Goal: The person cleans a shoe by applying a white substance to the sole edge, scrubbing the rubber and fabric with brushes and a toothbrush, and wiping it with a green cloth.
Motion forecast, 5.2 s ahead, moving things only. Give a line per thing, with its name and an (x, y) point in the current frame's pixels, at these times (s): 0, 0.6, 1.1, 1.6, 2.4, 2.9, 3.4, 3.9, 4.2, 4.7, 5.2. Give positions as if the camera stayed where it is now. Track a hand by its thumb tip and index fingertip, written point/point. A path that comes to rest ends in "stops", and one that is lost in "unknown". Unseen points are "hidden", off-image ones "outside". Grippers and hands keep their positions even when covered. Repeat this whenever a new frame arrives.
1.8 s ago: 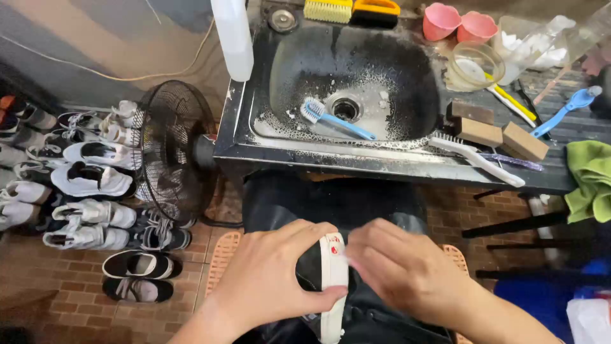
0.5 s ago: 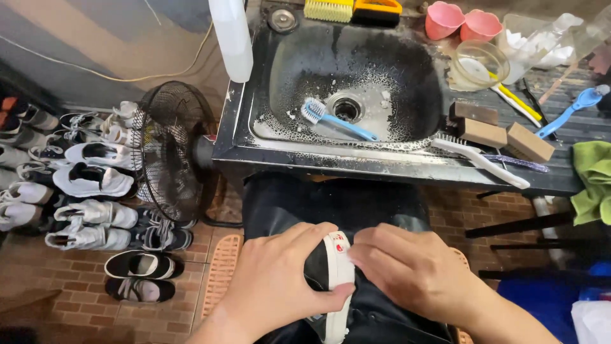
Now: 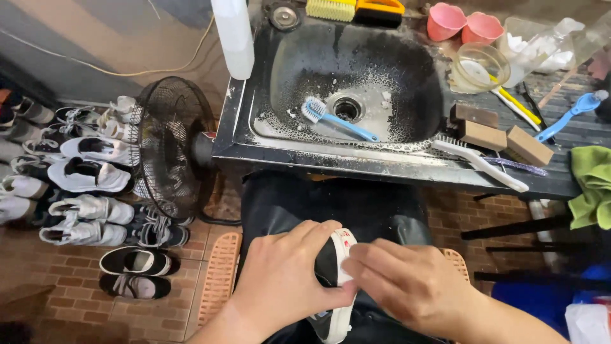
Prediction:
dark slip-on shoe with white sole: (333, 282) (350, 290) (351, 288) (363, 298) (309, 300) (295, 307) (298, 305) (301, 305) stops
small white sponge piece: (347, 259) (349, 243) (344, 243) (383, 221) (355, 286) (341, 320) (322, 342) hidden hidden hidden hidden
left hand: (351, 279)/(340, 229) (373, 292)/(348, 242) (371, 300)/(343, 241) (371, 342)/(372, 259) (310, 339)/(290, 284) (270, 307)/(264, 280) (277, 302)/(270, 274) (281, 302)/(274, 274) (279, 299)/(273, 271) (282, 302)/(275, 274) (288, 305)/(281, 277)
right hand: (365, 276)/(352, 264) (374, 254)/(356, 250) (368, 251)/(357, 249) (393, 225)/(387, 218) (340, 284)/(336, 283) (345, 317)/(344, 317) outside/(325, 336) outside outside outside/(342, 336) (331, 332)/(331, 322)

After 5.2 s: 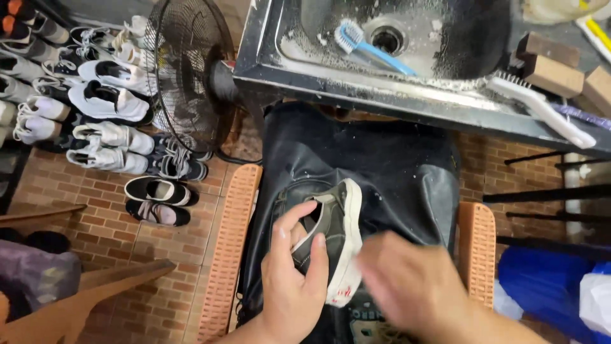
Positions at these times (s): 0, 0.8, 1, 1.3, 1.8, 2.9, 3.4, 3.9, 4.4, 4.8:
dark slip-on shoe with white sole: (331, 239) (334, 238) (335, 238) (344, 240) (340, 238) (397, 12) (350, 56) (339, 50) (344, 46) (340, 44)
small white sponge piece: (436, 25) (436, 25) (436, 25) (436, 25) (436, 25) hidden hidden hidden hidden outside
left hand: (315, 235)/(309, 206) (320, 235)/(312, 205) (320, 235)/(314, 205) (333, 246)/(325, 213) (329, 243)/(321, 211) (386, 81)/(417, 69) (321, 100)/(319, 88) (313, 96)/(305, 70) (317, 94)/(308, 67) (314, 91)/(302, 64)
right hand: (358, 266)/(359, 256) (365, 264)/(370, 260) (364, 265)/(368, 258) (360, 290)/(353, 294) (364, 248)/(366, 248) (426, 27)/(400, 2) (448, 29)/(446, 22) (450, 18)/(442, 25) (440, 30)/(438, 20) outside

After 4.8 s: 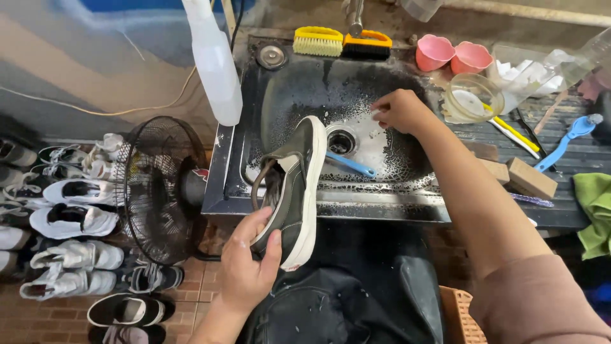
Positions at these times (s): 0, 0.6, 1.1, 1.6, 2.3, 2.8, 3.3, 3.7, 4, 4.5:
dark slip-on shoe with white sole: (294, 191) (297, 199) (296, 198) (293, 197) (283, 192) (285, 193) (275, 197) (267, 197) (265, 198) (274, 199)
small white sponge piece: (376, 114) (374, 134) (399, 116) (425, 98) (415, 89) (407, 82) (357, 143) (284, 233) (280, 231) hidden
left hand: (276, 236)/(262, 213) (282, 239)/(269, 218) (282, 240)/(263, 219) (273, 240)/(256, 213) (262, 237)/(243, 208) (263, 238)/(248, 208) (254, 231)/(242, 202) (253, 222)/(240, 198) (252, 222)/(243, 197) (262, 233)/(264, 209)
right hand: (378, 117)/(373, 115) (378, 125)/(377, 132) (382, 127)/(382, 134) (427, 104)/(423, 100) (479, 85)/(477, 88) (406, 90)/(398, 68) (361, 102)/(364, 100) (289, 232)/(284, 226) (295, 225)/(291, 225) (290, 238)/(293, 236)

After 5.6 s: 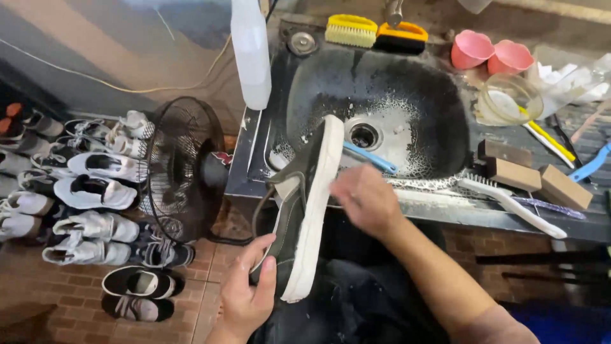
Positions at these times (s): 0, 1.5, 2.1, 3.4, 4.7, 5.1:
dark slip-on shoe with white sole: (304, 208) (342, 218) (358, 211) (346, 203) (314, 214) (308, 216)
left hand: (269, 262)/(266, 239) (329, 291)/(351, 283) (358, 285)/(385, 281) (356, 276)/(381, 270) (273, 258)/(267, 235) (264, 254)/(259, 230)
right hand: (332, 191)/(334, 186) (391, 165)/(392, 163) (387, 196)/(387, 195) (384, 152)/(386, 157) (341, 199)/(345, 202) (330, 220)/(332, 223)

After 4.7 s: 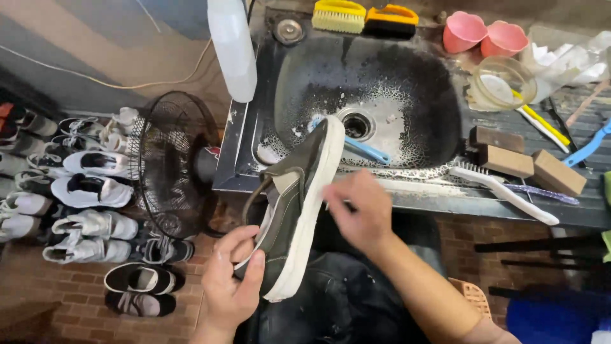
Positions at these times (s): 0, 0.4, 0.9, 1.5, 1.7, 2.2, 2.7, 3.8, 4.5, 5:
dark slip-on shoe with white sole: (298, 207) (291, 210) (293, 211) (295, 215) (293, 217) (287, 211) (286, 203) (311, 219) (303, 219) (302, 220)
small white sponge piece: hidden hidden hidden hidden hidden hidden hidden (351, 236) (328, 249) (327, 258)
left hand: (257, 253)/(251, 231) (248, 250)/(242, 225) (250, 251)/(248, 227) (262, 256)/(259, 231) (256, 258)/(253, 231) (249, 247)/(241, 221) (246, 215)/(241, 180) (288, 226)/(280, 186) (275, 247)/(265, 208) (278, 248)/(267, 211)
right hand: (324, 192)/(329, 195) (312, 213)/(314, 216) (327, 166)/(332, 171) (314, 192)/(318, 193) (333, 146)/(337, 151) (326, 162)/(332, 167) (311, 257)/(310, 255) (356, 232)/(357, 238) (330, 259)/(329, 246) (331, 266)/(328, 261)

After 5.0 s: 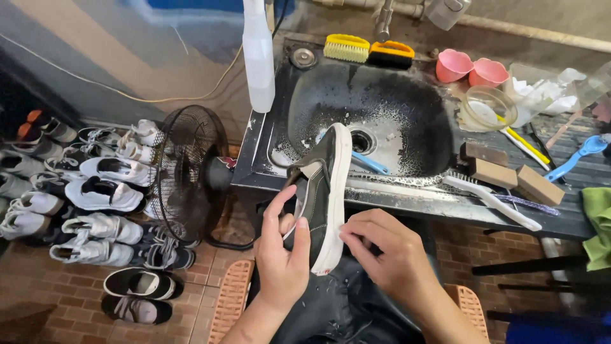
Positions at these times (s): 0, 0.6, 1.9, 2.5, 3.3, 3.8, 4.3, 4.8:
dark slip-on shoe with white sole: (321, 198) (322, 200) (317, 202) (314, 199) (313, 200) (318, 198) (296, 191) (330, 214)
green cloth: (599, 226) (599, 226) (599, 226) (599, 226) (599, 226) (599, 226) outside outside
left hand: (300, 220)/(291, 190) (301, 225)/(295, 196) (285, 235)/(277, 208) (287, 230)/(280, 204) (283, 226)/(269, 199) (286, 218)/(266, 173) (290, 211)/(282, 200) (315, 229)/(311, 216)
right hand: (344, 237)/(342, 233) (332, 242)/(330, 236) (338, 204)/(344, 206) (348, 186)/(344, 185) (467, 93)/(455, 102) (469, 125)/(480, 99) outside outside

